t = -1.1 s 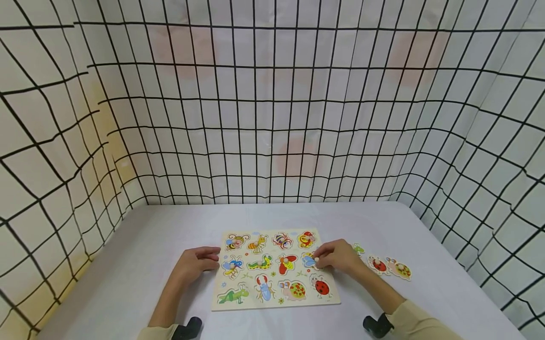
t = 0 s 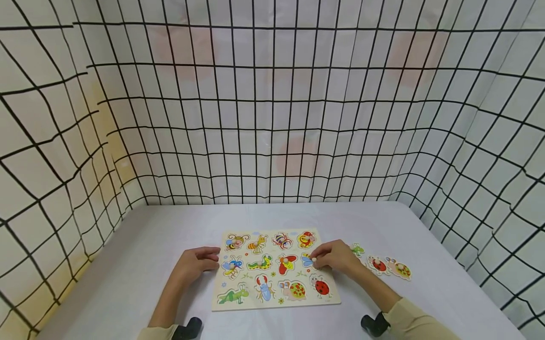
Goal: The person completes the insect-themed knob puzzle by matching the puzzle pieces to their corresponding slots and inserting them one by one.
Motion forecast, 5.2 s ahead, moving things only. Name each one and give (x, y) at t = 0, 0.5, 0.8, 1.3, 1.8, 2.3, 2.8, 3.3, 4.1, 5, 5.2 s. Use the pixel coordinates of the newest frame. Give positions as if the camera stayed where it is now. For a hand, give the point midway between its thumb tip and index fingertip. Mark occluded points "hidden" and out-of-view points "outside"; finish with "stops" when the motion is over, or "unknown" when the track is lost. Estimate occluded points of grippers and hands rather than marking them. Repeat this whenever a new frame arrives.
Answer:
green grasshopper puzzle piece: (357, 249) (357, 249) (357, 249) (357, 249) (357, 249) (349, 249) (348, 249) (348, 249) (347, 249) (333, 247) (323, 248)
right hand: (316, 260) (316, 260) (318, 258) (333, 249) (347, 246) (354, 248) (354, 249) (354, 249) (354, 249) (339, 246) (331, 247)

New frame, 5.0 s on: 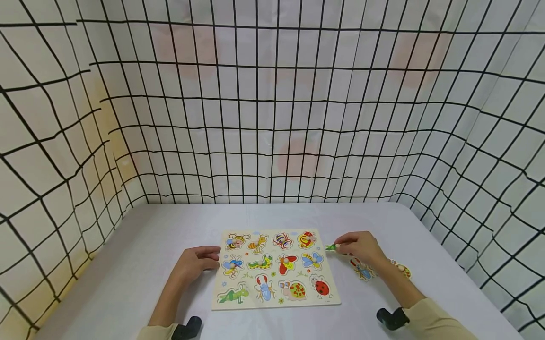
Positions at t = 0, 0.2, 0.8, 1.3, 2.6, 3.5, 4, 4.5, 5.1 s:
green grasshopper puzzle piece: (334, 247) (325, 248) (305, 252) (284, 260) (239, 292) (231, 295) stops
right hand: (340, 246) (331, 248) (311, 251) (290, 260) (249, 290) (239, 294) stops

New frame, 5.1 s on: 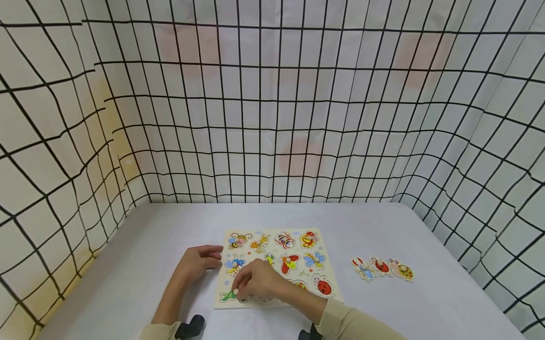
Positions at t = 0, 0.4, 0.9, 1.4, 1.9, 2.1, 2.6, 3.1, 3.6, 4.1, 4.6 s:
right hand: (239, 293) (246, 288) (266, 273) (285, 264) (308, 259) (317, 257) (338, 256) (357, 258) (364, 263) (365, 268) (366, 268)

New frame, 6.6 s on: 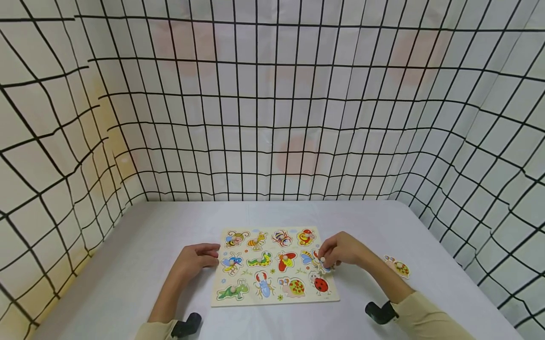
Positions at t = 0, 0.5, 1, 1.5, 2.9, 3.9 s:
blue and red stag beetle puzzle piece: (324, 263) (311, 266) (297, 270) (284, 274) (264, 284) (264, 284)
right hand: (324, 261) (311, 264) (298, 269) (285, 273) (266, 284) (267, 285)

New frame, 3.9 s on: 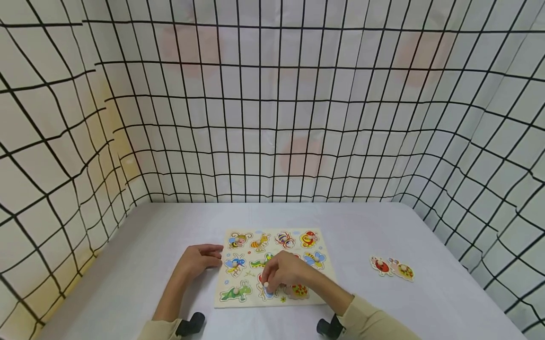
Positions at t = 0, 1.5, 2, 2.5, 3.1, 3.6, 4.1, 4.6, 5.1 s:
right hand: (270, 286) (315, 260) (337, 255) (360, 251) (388, 252) (401, 259) (402, 266) stops

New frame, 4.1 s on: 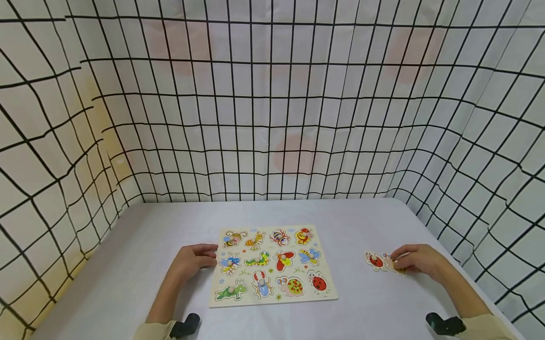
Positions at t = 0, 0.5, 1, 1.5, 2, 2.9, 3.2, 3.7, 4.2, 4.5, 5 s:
yellow spotted snail puzzle piece: (396, 263) (396, 264) (396, 264) (395, 261) (383, 256) (354, 263) (346, 266) (331, 270) (318, 277) (311, 280) (296, 285)
right hand: (396, 261) (396, 263) (396, 262) (396, 258) (384, 255) (357, 263) (349, 265) (333, 269) (320, 276) (312, 278) (299, 283)

